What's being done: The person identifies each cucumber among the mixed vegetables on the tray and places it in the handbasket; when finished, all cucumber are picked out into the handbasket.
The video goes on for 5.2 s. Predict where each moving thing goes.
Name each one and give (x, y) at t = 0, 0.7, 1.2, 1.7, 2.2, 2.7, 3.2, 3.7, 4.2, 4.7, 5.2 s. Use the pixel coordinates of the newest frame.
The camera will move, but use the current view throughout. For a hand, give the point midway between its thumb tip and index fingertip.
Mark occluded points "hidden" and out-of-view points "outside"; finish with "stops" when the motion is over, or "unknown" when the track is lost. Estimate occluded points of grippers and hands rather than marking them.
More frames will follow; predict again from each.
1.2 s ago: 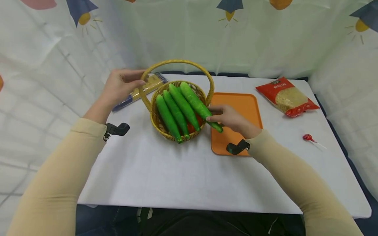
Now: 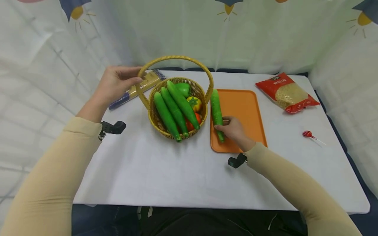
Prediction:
green cucumber: (184, 104) (184, 104) (184, 104) (183, 104) (184, 104) (195, 105) (237, 126) (241, 117) (228, 114) stops
right hand: (215, 122) (213, 121) (200, 103) (179, 106) (182, 104) (197, 109) (242, 129) (242, 119) (225, 115) (222, 117) (222, 117)

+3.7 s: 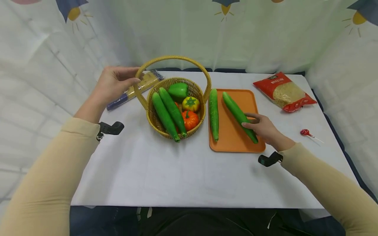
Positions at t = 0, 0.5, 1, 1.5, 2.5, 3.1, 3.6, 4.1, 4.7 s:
green cucumber: (239, 116) (226, 114) stops
green cucumber: (174, 111) (174, 111) (174, 111) (174, 111) (174, 111) (174, 111) (175, 109) (180, 106) (206, 113)
right hand: (240, 119) (224, 115) (220, 117) (221, 117) (173, 113) (170, 114) (172, 112) (179, 108) (214, 120)

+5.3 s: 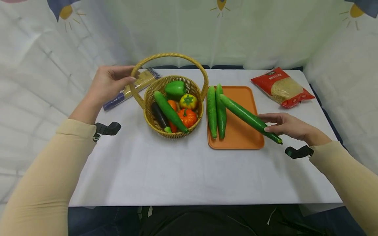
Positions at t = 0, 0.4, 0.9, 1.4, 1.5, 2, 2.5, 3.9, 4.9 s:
green cucumber: (249, 118) (243, 110) (233, 109) stops
green cucumber: (169, 112) (169, 112) (169, 112) (169, 112) (169, 112) (169, 112) (169, 112) (171, 112) (201, 109)
right hand: (256, 124) (243, 115) (231, 115) (228, 116) (228, 116) (231, 114) (213, 104) (166, 113) (209, 115)

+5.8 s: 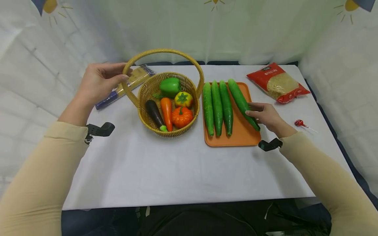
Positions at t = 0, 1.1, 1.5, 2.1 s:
right hand: (243, 107) (236, 111) stops

